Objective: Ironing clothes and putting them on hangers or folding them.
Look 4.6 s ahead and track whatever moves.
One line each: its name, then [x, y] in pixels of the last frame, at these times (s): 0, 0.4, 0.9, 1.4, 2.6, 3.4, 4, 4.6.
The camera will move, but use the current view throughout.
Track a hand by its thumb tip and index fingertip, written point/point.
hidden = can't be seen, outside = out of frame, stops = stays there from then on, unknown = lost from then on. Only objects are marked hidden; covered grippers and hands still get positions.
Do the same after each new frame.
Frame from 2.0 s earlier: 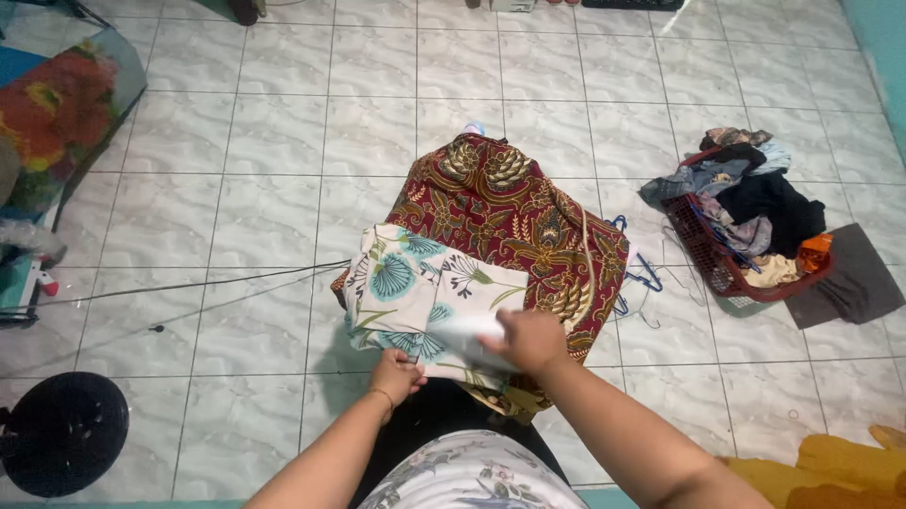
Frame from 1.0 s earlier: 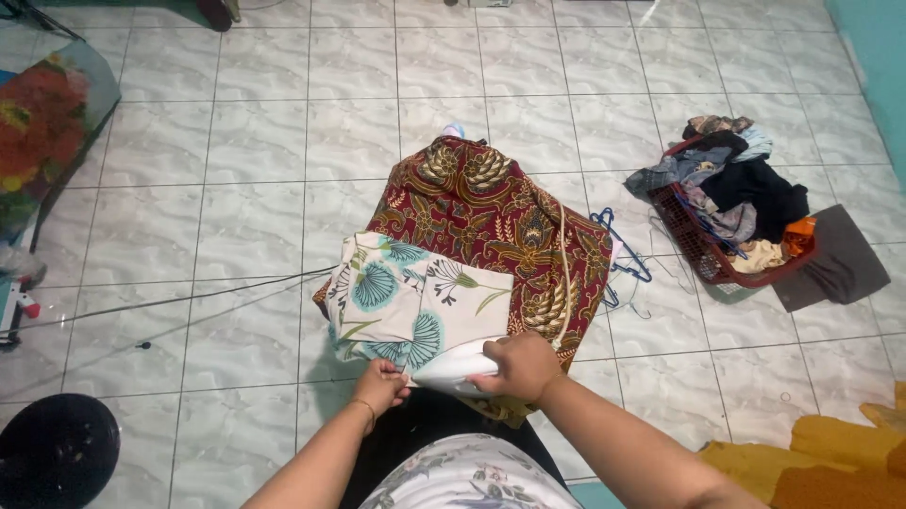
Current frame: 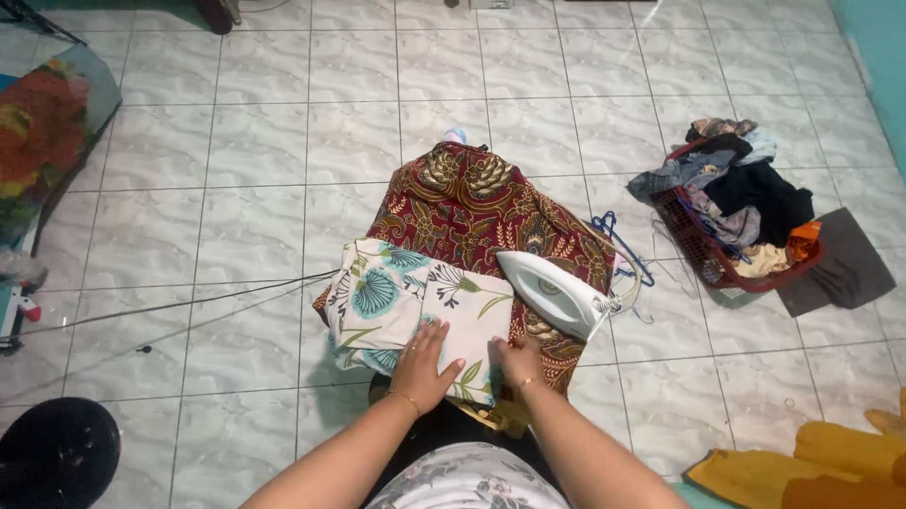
white clothes iron: [553, 294] [553, 294] [553, 294] [536, 276] [441, 278] [419, 329] [411, 363] [430, 366]
white shirt with teal floral print: [422, 314] [445, 305] [435, 307] [439, 310] [426, 325] [417, 313] stops
left hand: [460, 362]/[445, 322] [481, 360]/[469, 309] [393, 298]/[414, 304] [409, 326]/[402, 296] [390, 353]/[378, 340] [361, 275]/[363, 265] [364, 290]/[367, 281] [365, 286]/[368, 278]
right hand: [497, 339]/[519, 340] [506, 307]/[512, 290] [463, 299]/[459, 278] [519, 270]/[551, 250] [440, 254]/[471, 254] [420, 304]/[456, 294] [415, 356]/[444, 341] [427, 363]/[451, 338]

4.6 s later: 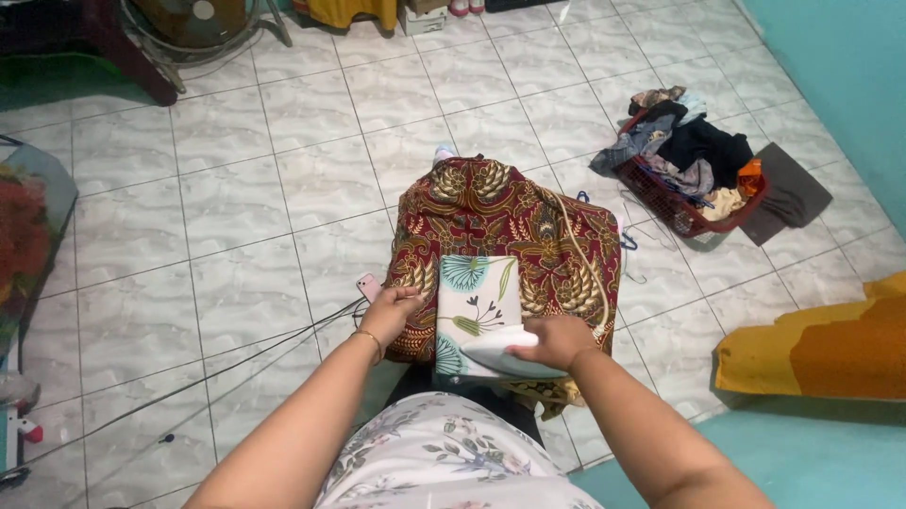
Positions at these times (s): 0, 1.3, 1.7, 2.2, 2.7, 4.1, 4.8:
white clothes iron: [512, 351] [581, 280] [581, 280] [567, 275] [533, 291] [457, 299] [442, 325]
white shirt with teal floral print: [477, 311] [481, 309] [454, 241] [453, 301] [450, 304] [440, 310] [458, 287]
left hand: [421, 300]/[418, 294] [427, 297]/[428, 295] [384, 251]/[425, 262] [414, 325]/[411, 323] [414, 327]/[412, 326] [406, 319]/[410, 329] [369, 318]/[380, 326]
right hand: [503, 352]/[512, 326] [492, 312]/[503, 311] [487, 282]/[479, 250] [539, 277]/[538, 246] [541, 274]/[559, 289] [456, 285]/[479, 285] [442, 335]/[458, 315]

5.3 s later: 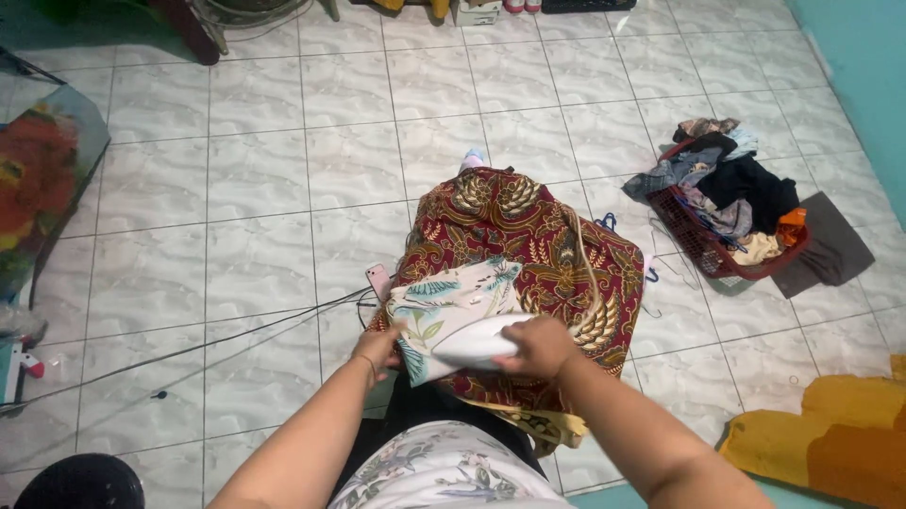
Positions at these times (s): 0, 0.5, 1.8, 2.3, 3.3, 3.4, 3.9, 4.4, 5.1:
white clothes iron: [481, 344] [475, 348] hidden [496, 299] stops
white shirt with teal floral print: [450, 308] [449, 307] [694, 320] [824, 304] outside outside outside outside outside
left hand: [404, 325]/[398, 336] [420, 332]/[406, 352] [609, 286]/[625, 298] [710, 279]/[716, 285] [887, 245]/[852, 196] [905, 228]/[867, 184] [847, 86]/[818, 24] outside outside
right hand: [496, 362]/[503, 340] [481, 370]/[488, 346] [748, 316]/[695, 312] [876, 305]/[830, 286] outside outside outside outside outside

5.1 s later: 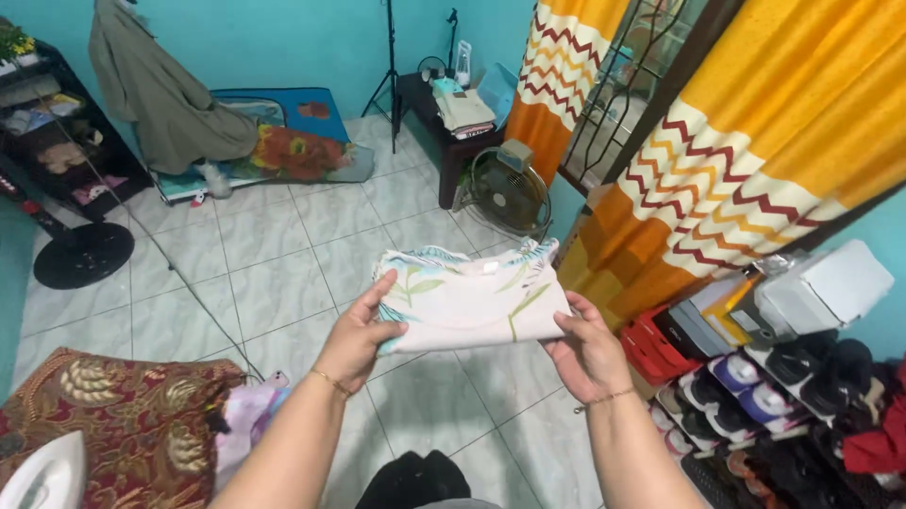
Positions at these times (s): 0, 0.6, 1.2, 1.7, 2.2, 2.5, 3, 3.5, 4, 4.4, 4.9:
white shirt with teal floral print: [471, 298] [486, 148] [496, 87] [480, 81] [468, 82] [468, 82] [468, 82] hidden hidden hidden hidden
left hand: [404, 330]/[400, 274] [441, 159]/[437, 135] [463, 93]/[461, 86] [458, 80]/[455, 72] [450, 101]/[445, 97] [464, 81]/[458, 82] [577, 10]/[589, 4] [623, 70]/[649, 77] [688, 236]/[712, 264] outside outside
right hand: [561, 317]/[564, 294] [545, 155]/[548, 144] [539, 80]/[531, 79] [512, 86]/[509, 83] [506, 111]/[510, 108] [512, 98]/[514, 103] [602, 17]/[608, 18] [594, 92]/[623, 106] [569, 279]/[589, 327] outside outside

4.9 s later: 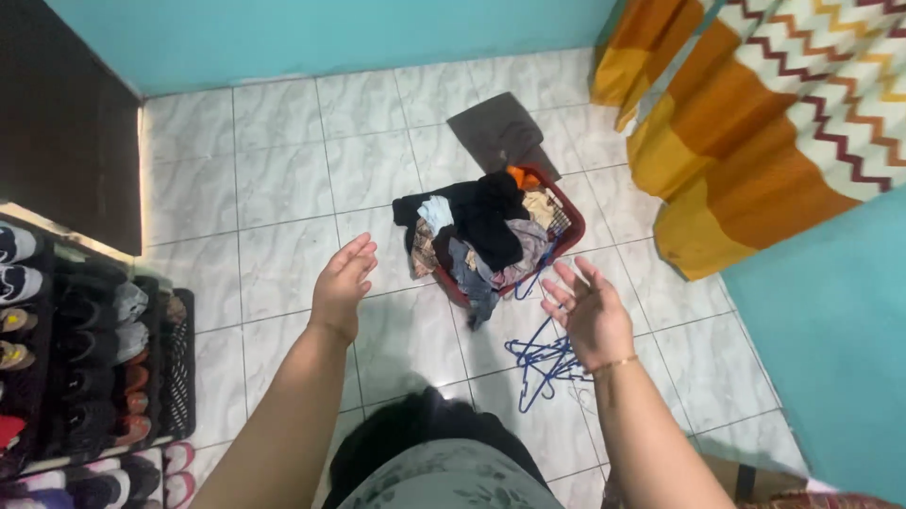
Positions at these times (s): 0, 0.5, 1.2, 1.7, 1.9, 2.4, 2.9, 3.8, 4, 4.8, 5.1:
cream printed T-shirt with brown collar: [542, 209] [542, 209] [542, 209] [531, 213] [532, 183] [550, 75] [609, 17] [615, 210] [617, 236] [652, 371] [644, 324]
pale pink hanger with metal hook: hidden hidden hidden hidden hidden hidden outside [645, 107] [688, 169] [826, 388] [865, 377]
small light blue garment: [435, 213] [435, 213] [435, 213] [436, 206] [442, 200] [497, 123] [511, 58] [568, 60] [611, 140] [549, 292] [531, 234]
left hand: [364, 261]/[366, 241] [405, 157]/[402, 154] [428, 212]/[425, 215] [437, 213]/[433, 215] [437, 202]/[432, 204] [501, 112]/[490, 97] outside/[542, 2] [600, 149]/[610, 147] [630, 89]/[629, 87] [692, 257]/[692, 248] [655, 158]/[652, 162]
right hand: [598, 275]/[573, 262] [574, 162]/[557, 165] [534, 200]/[532, 199] [523, 218]/[525, 220] [537, 186]/[536, 185] [583, 81]/[581, 77] outside [661, 130]/[659, 118] [705, 203]/[702, 178] [814, 376]/[802, 382] [868, 370]/[849, 375]

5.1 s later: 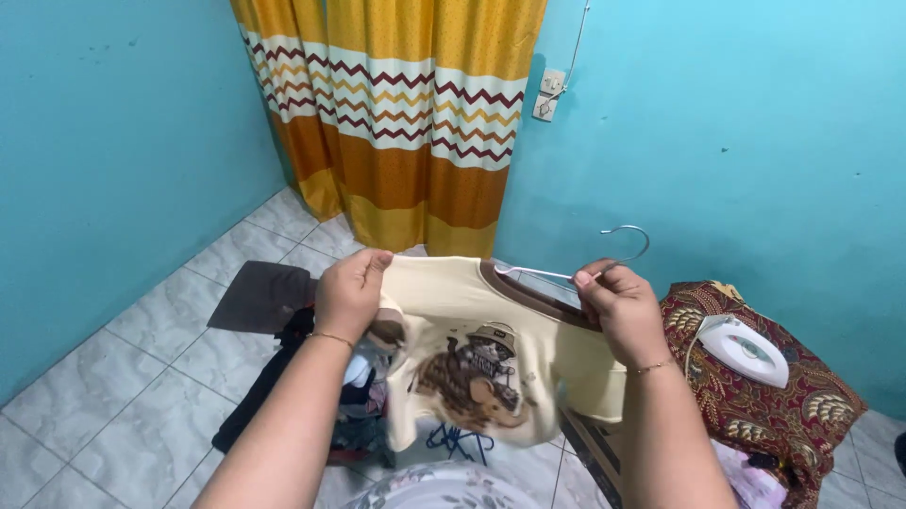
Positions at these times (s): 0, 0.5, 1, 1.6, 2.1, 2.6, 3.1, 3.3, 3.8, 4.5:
cream printed T-shirt with brown collar: [481, 353] [457, 334] [435, 328] [463, 348] [486, 360] [497, 344] [527, 346] [528, 341] [523, 362] [523, 354]
pale pink hanger with metal hook: [583, 279] [450, 275] [441, 257] [466, 313] [474, 319] [494, 300] [512, 279] [511, 286] [515, 282] [575, 286]
small light blue garment: [360, 370] [306, 296] [338, 347] [370, 399] [392, 402] [413, 406] [409, 366] [408, 370] [405, 383] [399, 403]
left hand: [387, 258]/[389, 259] [422, 284]/[404, 270] [406, 283]/[395, 274] [418, 346]/[422, 357] [425, 318]/[421, 324] [438, 335]/[443, 336] [452, 317]/[452, 307] [491, 325]/[481, 297] [480, 320]/[464, 298] [427, 279]/[437, 276]
right hand: [580, 275]/[579, 283] [453, 278]/[457, 272] [505, 273]/[494, 262] [506, 313]/[522, 311] [534, 326]/[523, 315] [559, 304]/[540, 288] [590, 286]/[575, 265] [585, 281]/[597, 264] [587, 317]/[579, 294] [591, 317]/[575, 307]

